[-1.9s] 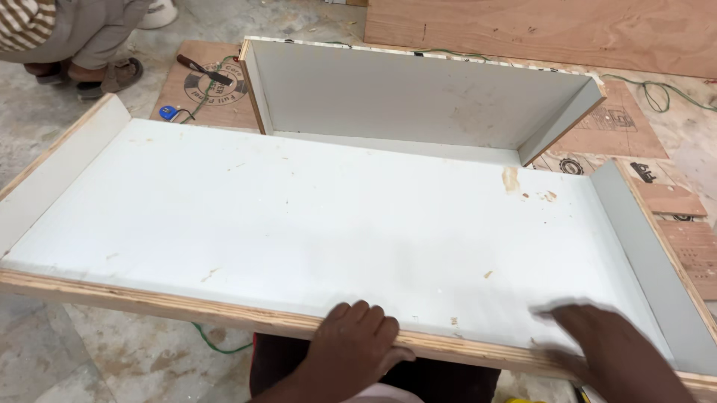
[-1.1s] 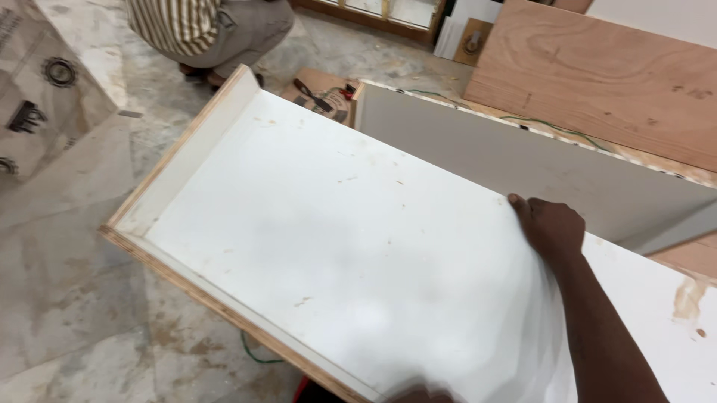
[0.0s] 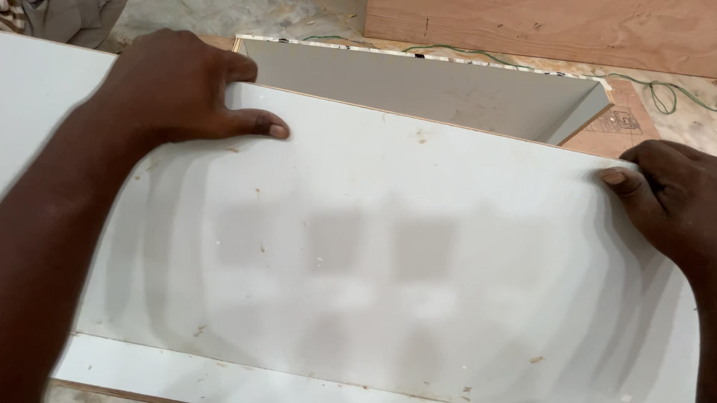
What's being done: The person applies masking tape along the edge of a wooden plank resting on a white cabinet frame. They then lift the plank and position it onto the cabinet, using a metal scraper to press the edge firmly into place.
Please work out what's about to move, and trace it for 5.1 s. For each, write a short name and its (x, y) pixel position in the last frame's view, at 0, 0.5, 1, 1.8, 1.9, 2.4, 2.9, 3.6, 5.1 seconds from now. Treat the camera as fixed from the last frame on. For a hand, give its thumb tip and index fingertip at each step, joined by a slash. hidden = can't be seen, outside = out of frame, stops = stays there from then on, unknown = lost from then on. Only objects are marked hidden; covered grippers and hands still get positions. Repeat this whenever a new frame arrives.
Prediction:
long white plywood cabinet frame: (375, 257) (381, 235) (376, 138) (351, 231) (348, 235) (340, 242) (336, 240) (298, 239) (357, 201)
left hand: (275, 143)/(241, 86) (270, 150)/(230, 91) (319, 70)/(266, 20) (298, 195)/(259, 180) (300, 201)/(263, 188) (294, 217)/(270, 202) (272, 212)/(269, 205) (248, 209)/(238, 201) outside
right hand: (595, 163)/(621, 169) (598, 153)/(607, 173) (556, 103)/(567, 130) (482, 166)/(490, 189) (473, 175)/(480, 196) (443, 202)/(452, 211) (444, 221)/(450, 212) (419, 216)/(425, 209) (260, 374)/(242, 351)

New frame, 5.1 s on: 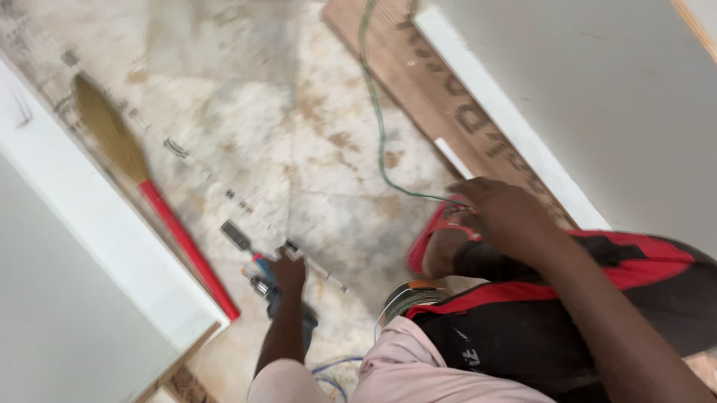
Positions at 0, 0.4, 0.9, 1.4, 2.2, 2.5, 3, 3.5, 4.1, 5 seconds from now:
long white plywood cabinet frame: (611, 112) (611, 112) (611, 112) (611, 112) (556, 96) (558, 98) (515, 89) (501, 87) (434, 40) (485, 42)
metal scraper with blue and red handle: (251, 251) (235, 267) (264, 187) outside outside outside outside outside outside outside
left hand: (306, 253)/(281, 242) (270, 272)/(260, 268) (282, 206)/(271, 198) outside outside outside outside outside (607, 62)/(609, 56) outside
right hand: (456, 221)/(448, 185) (388, 220)/(382, 191) (377, 175)/(378, 151) outside outside outside outside outside outside outside

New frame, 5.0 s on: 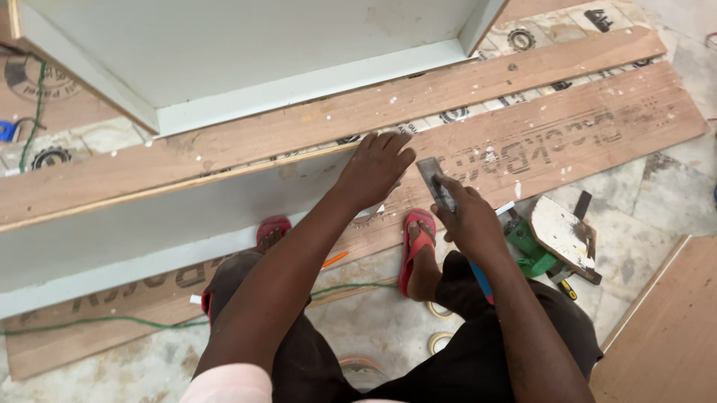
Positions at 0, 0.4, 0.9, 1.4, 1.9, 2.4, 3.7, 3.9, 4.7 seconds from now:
metal scraper with blue and red handle: (457, 227) (452, 230) (452, 230) (452, 229) (447, 230) (441, 238) (431, 226) (430, 222) (430, 217)
left hand: (398, 179)/(407, 160) (385, 177)/(395, 173) (386, 156)/(380, 148) (394, 186)/(380, 170) (394, 184)/(388, 181) (391, 192)/(382, 132) (393, 183)/(383, 131) (391, 181)/(383, 133) (394, 177)/(383, 138)
right hand: (434, 210)/(440, 178) (429, 209)/(435, 175) (429, 210)/(434, 177) (430, 212)/(434, 180) (428, 214)/(427, 182) (420, 217)/(418, 187) (407, 203)/(408, 171) (406, 197)/(407, 166) (410, 196)/(407, 165)

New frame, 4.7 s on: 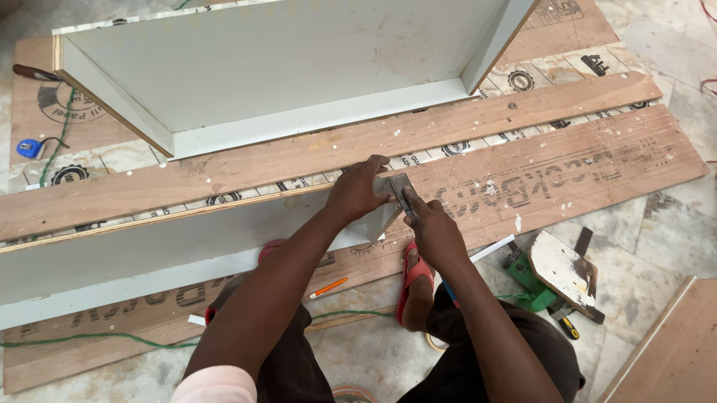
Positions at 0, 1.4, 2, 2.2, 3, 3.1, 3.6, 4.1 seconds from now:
long white plywood cabinet frame: (174, 241) (165, 250) (165, 246) (169, 248) (172, 254) (175, 258) (173, 252) (189, 240)
metal scraper with blue and red handle: (427, 241) (413, 239) (413, 233) stops
left hand: (393, 201)/(383, 164) (388, 196)/(370, 174) (386, 189)/(370, 173) (386, 191)/(370, 173) (387, 189)/(372, 170) (388, 190)/(373, 172) (391, 192)/(374, 171) (392, 192)/(378, 165)
right hand: (408, 219)/(406, 190) (394, 213)/(395, 186) (395, 209)/(397, 183) stops

